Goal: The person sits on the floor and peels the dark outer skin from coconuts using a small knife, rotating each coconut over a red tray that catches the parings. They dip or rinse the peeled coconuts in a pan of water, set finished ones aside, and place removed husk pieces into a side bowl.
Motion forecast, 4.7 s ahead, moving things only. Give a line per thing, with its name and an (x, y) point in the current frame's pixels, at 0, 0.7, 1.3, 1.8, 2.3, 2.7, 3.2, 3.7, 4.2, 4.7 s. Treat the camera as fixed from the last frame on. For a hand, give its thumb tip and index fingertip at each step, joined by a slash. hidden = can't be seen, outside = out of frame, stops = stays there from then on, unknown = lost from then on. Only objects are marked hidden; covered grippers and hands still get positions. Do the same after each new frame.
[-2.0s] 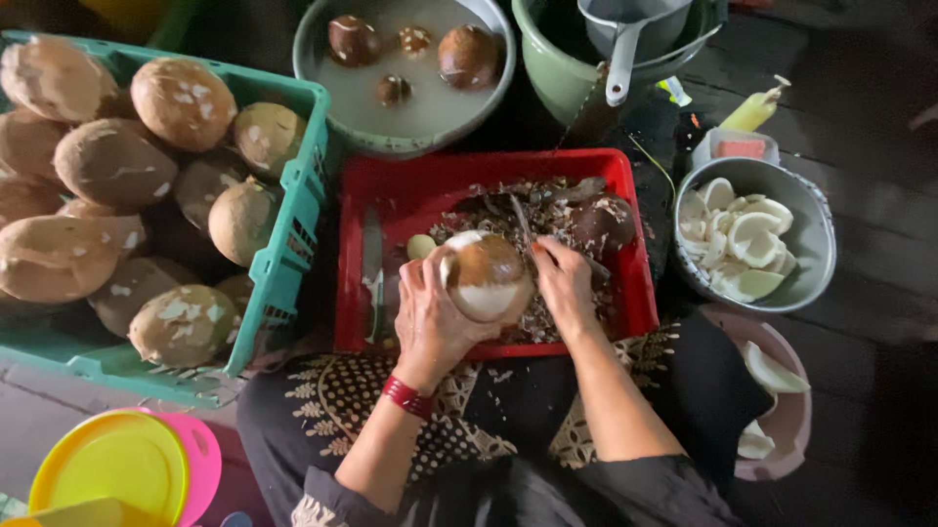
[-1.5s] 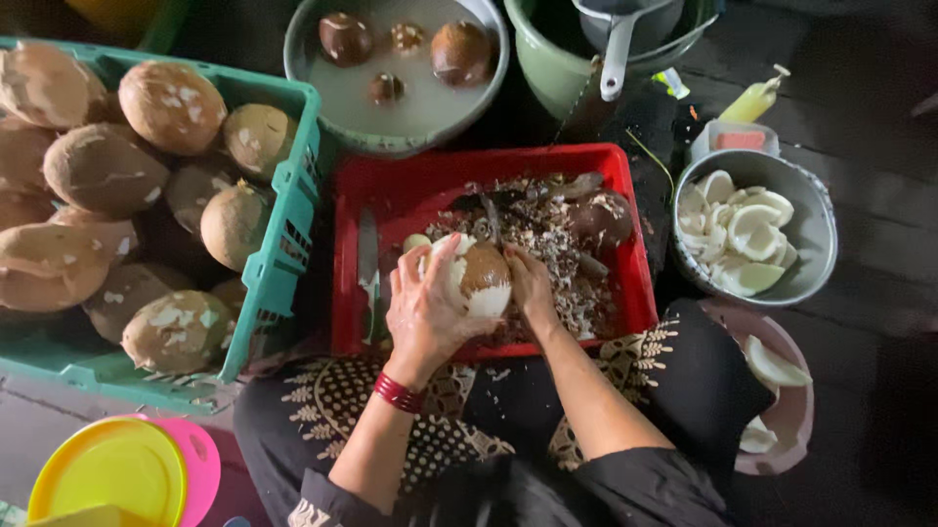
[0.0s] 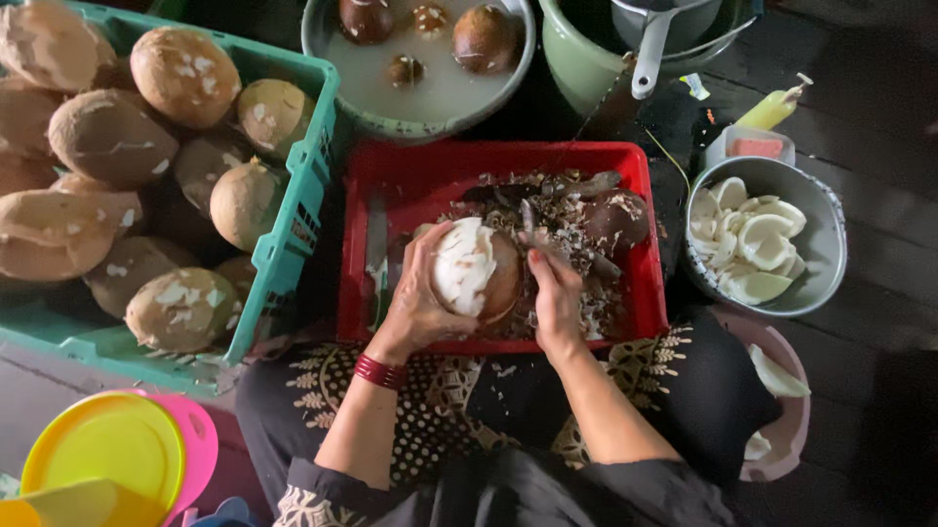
partly peeled white coconut: (475, 272) (461, 238) (468, 263) (449, 250) (500, 229) (517, 227) (509, 231) (516, 235) (513, 236) (565, 226)
small black-handled peeling knife: (528, 227) (519, 219) (562, 216) (540, 212) (560, 273) (570, 274) (564, 271) (571, 275) (567, 275) (603, 295)
broken piece of white coconut flesh: hidden hidden (524, 238) (478, 181) stops
brown unpeeled coconut: (111, 139) (111, 139) (111, 139) (111, 139) (111, 139) (111, 139) (111, 139) (120, 120) (89, 100) (461, 241)
tan unpeeled coconut: (246, 205) (246, 205) (246, 205) (246, 205) (246, 205) (244, 183) (218, 166) (226, 220) stops
left hand: (480, 322)/(443, 220) (418, 263)/(438, 211) (414, 256)/(463, 226) (425, 268)/(409, 208) (475, 243)/(436, 179) (281, 169)/(219, 151) (222, 135)/(167, 128) (184, 144)/(78, 30) (124, 105)/(23, 51) (491, 260)/(454, 201)
right hand: (539, 258)/(530, 241) (528, 254)/(517, 222) (547, 250)/(549, 214) (527, 255)/(531, 241) (563, 237)/(550, 221) (582, 241)/(562, 227) (571, 235)/(552, 231) (579, 239)/(561, 228) (576, 241)/(558, 233) (633, 236)/(606, 216)

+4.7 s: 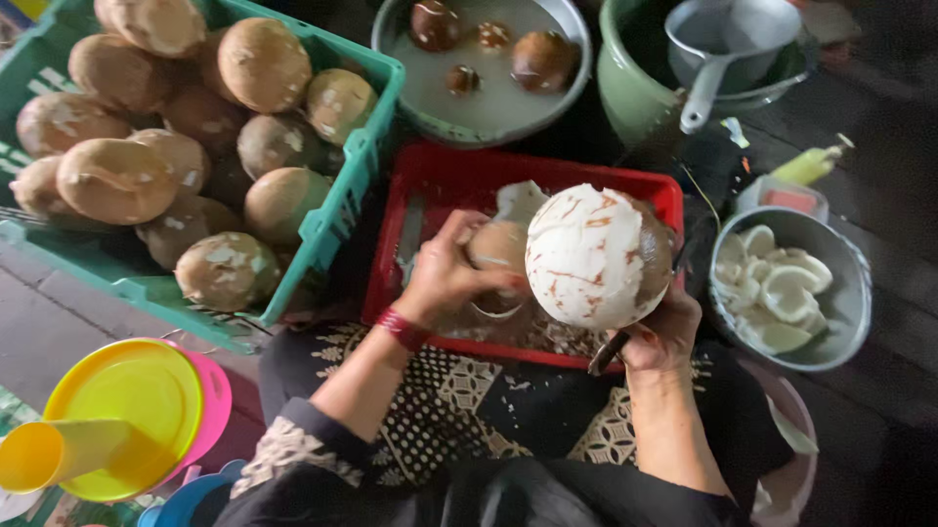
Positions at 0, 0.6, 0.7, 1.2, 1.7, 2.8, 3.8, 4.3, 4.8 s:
partly peeled white coconut: (598, 258) (620, 243) (635, 242) (569, 255) (529, 265) (512, 297) (509, 282) (516, 282) (508, 286)
small black-handled peeling knife: (627, 331) (629, 333) (638, 335) (597, 340) (577, 324) (561, 264) (503, 289) (587, 256) (566, 259)
brown unpeeled coconut: (498, 259) (516, 277) (506, 273) (494, 269) hidden hidden hidden hidden hidden
left hand: (524, 281)/(494, 219) (501, 311)/(527, 261) (505, 324)/(490, 243) (494, 255)/(493, 213) (503, 313)/(493, 237) (513, 317)/(506, 245) (534, 310)/(522, 240) (527, 319)/(521, 248) (537, 306)/(528, 241)
right hand: (665, 277)/(640, 254) (693, 270)/(673, 248) (704, 267)/(681, 246) (634, 271)/(610, 256) (594, 275)/(577, 266) (567, 277)/(553, 278) (542, 292)/(547, 273) (547, 279)/(567, 252) (525, 284)/(530, 258)

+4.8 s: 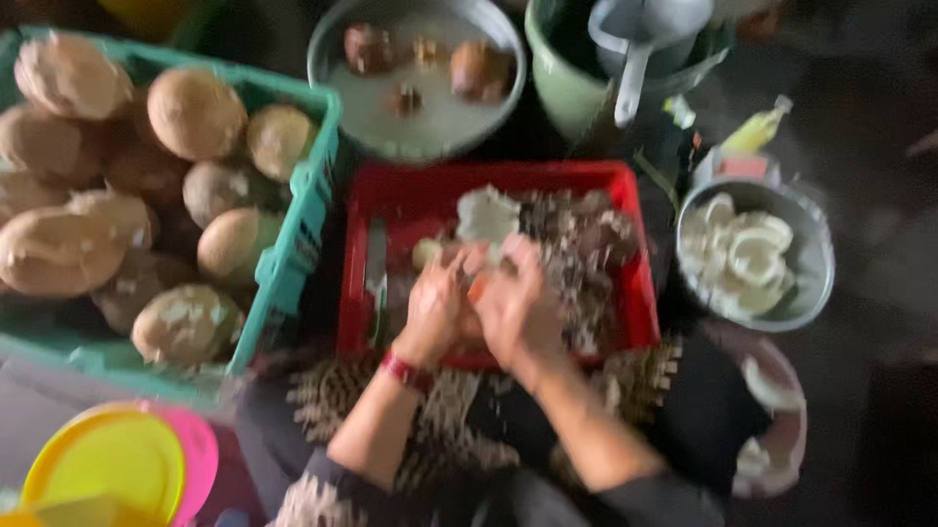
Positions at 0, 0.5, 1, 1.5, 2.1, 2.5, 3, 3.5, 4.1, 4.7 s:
small black-handled peeling knife: (530, 252) (513, 257) (536, 246) (522, 227) (469, 291) (485, 273) (504, 252) (522, 233) (515, 243) hidden
left hand: (507, 302)/(489, 241) (489, 298)/(489, 236) (494, 301)/(489, 241) (490, 318)/(472, 232) (496, 309)/(483, 235) (494, 310)/(488, 238) (486, 318)/(482, 236) (502, 307)/(485, 237) (486, 292)/(478, 234) (494, 285)/(487, 231)
right hand: (494, 282)/(496, 256) (502, 273)/(501, 257) (514, 246)/(519, 240) (532, 248)/(520, 240) (502, 284)/(502, 258) (497, 276)/(494, 267) (517, 249)/(497, 258) (518, 250)/(506, 243) (510, 264)/(506, 254) (499, 263)/(499, 238)

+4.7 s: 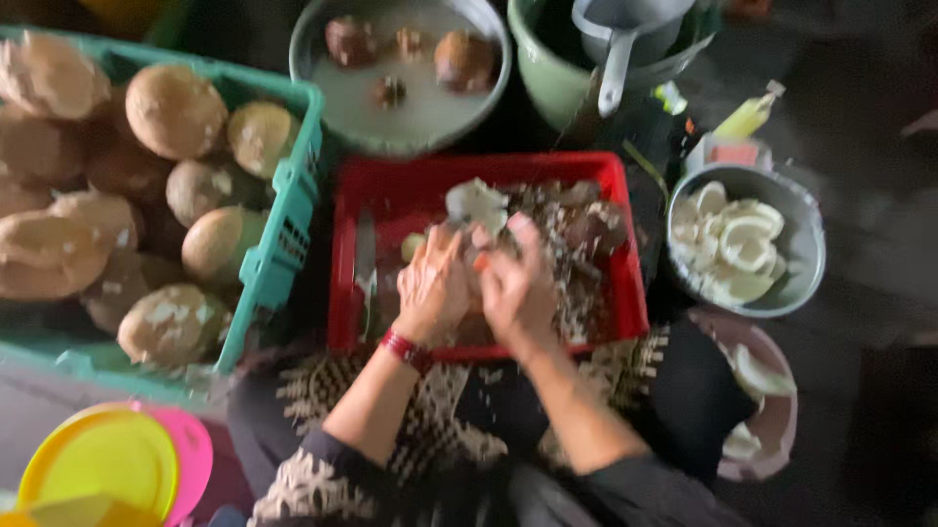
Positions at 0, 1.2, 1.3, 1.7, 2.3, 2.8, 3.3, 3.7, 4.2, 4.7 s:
partly peeled white coconut: (469, 275) (467, 270) (475, 268) (469, 268) (474, 269) (458, 264) (463, 260) (473, 251) (453, 251) (456, 253)
small black-handled peeling knife: hidden (513, 248) (517, 237) (516, 238) (512, 231) (511, 220) (519, 205) (523, 208) (580, 255) (580, 255)
left hand: (487, 278)/(479, 224) (489, 288)/(473, 223) (484, 289)/(471, 223) (484, 292)/(471, 221) (487, 304)/(469, 229) (478, 293)/(457, 213) (485, 290)/(428, 198) (495, 286)/(450, 211) (483, 281)/(431, 224) (486, 285)/(435, 230)
right hand: (492, 256)/(491, 231) (512, 270)/(506, 254) (514, 258)/(505, 254) (506, 249)/(504, 241) (504, 244)/(497, 240) (519, 238)/(514, 234) (527, 227)/(517, 220) (529, 228)/(533, 216) (513, 254)/(502, 220) (485, 257)/(491, 219)

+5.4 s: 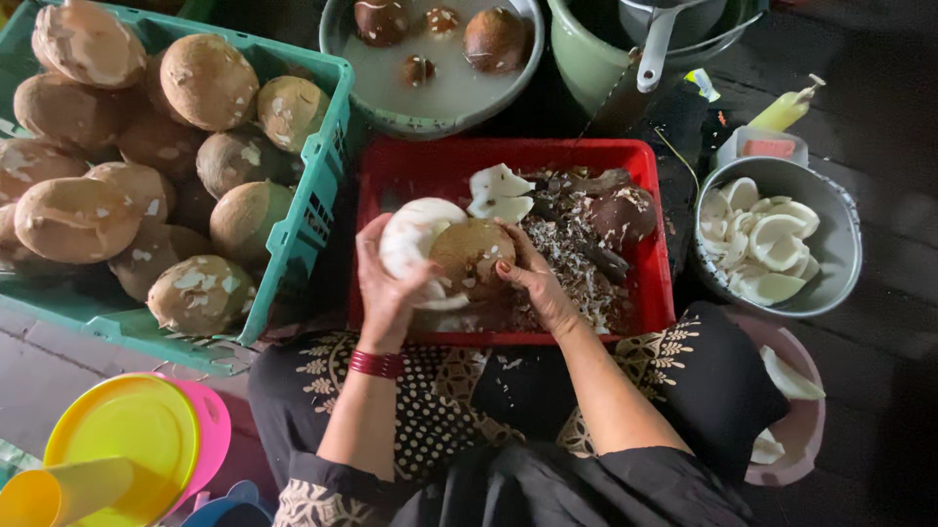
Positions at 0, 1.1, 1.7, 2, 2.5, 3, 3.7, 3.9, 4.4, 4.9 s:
partly peeled white coconut: (419, 252) (505, 258) (518, 285) (513, 259) (584, 227) (474, 63) (469, 85) (473, 87) (463, 55) (522, 74)
curved chunk of white coconut flesh: hidden hidden hidden hidden (464, 246) (460, 93) (439, 104) (439, 105) (449, 96) (459, 76)
left hand: (439, 265)/(391, 217) (483, 273)/(468, 229) (490, 286)/(487, 230) (489, 274)/(474, 229) (467, 255)/(445, 205) (460, 92)/(444, 58) (432, 122)/(415, 126) (425, 118)/(420, 122) (428, 83)/(426, 71) (483, 99)/(477, 69)
right hand: (496, 269)/(494, 223) (521, 269)/(524, 214) (542, 273)/(531, 246) (562, 233)/(533, 205) (643, 219)/(597, 197) (479, 88)/(483, 63) (465, 124)/(468, 114) (472, 102)/(475, 108) (488, 59)/(490, 44) (522, 101)/(531, 75)

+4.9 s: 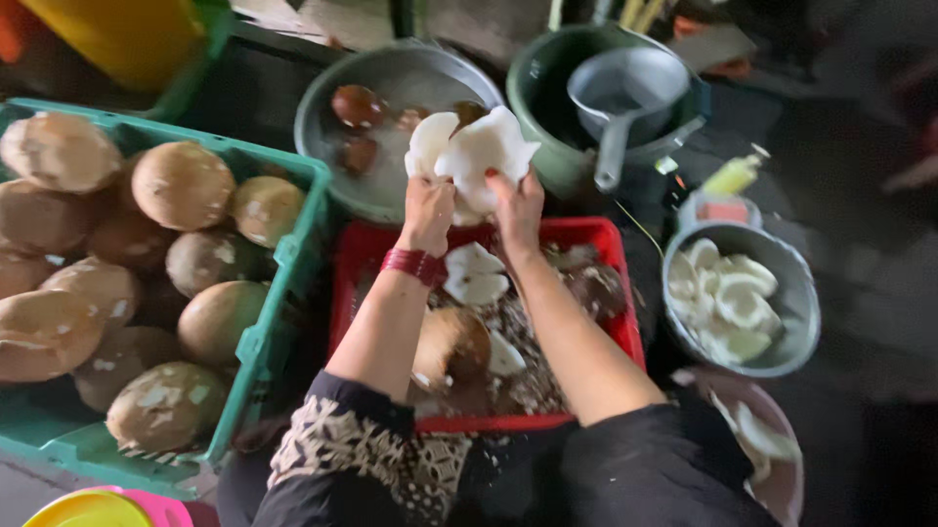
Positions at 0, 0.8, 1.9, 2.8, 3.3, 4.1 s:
partly peeled white coconut: (487, 157) (756, 367) (733, 290) stops
broken piece of white coconut flesh: (475, 274) (475, 274) (481, 256) (663, 288) (539, 276) hidden
curved chunk of white coconut flesh: (429, 146) (453, 263) hidden hidden hidden hidden
left hand: (453, 167)/(446, 140) (476, 276)/(468, 231) (465, 367)/(434, 283) (428, 316)/(415, 284) (430, 287)/(416, 263) (434, 238)/(413, 227)
right hand: (489, 169)/(496, 145) (745, 359)/(737, 332) (493, 229)/(488, 224) (696, 258)/(683, 250) (595, 286)/(582, 280) (402, 207)/(403, 203)

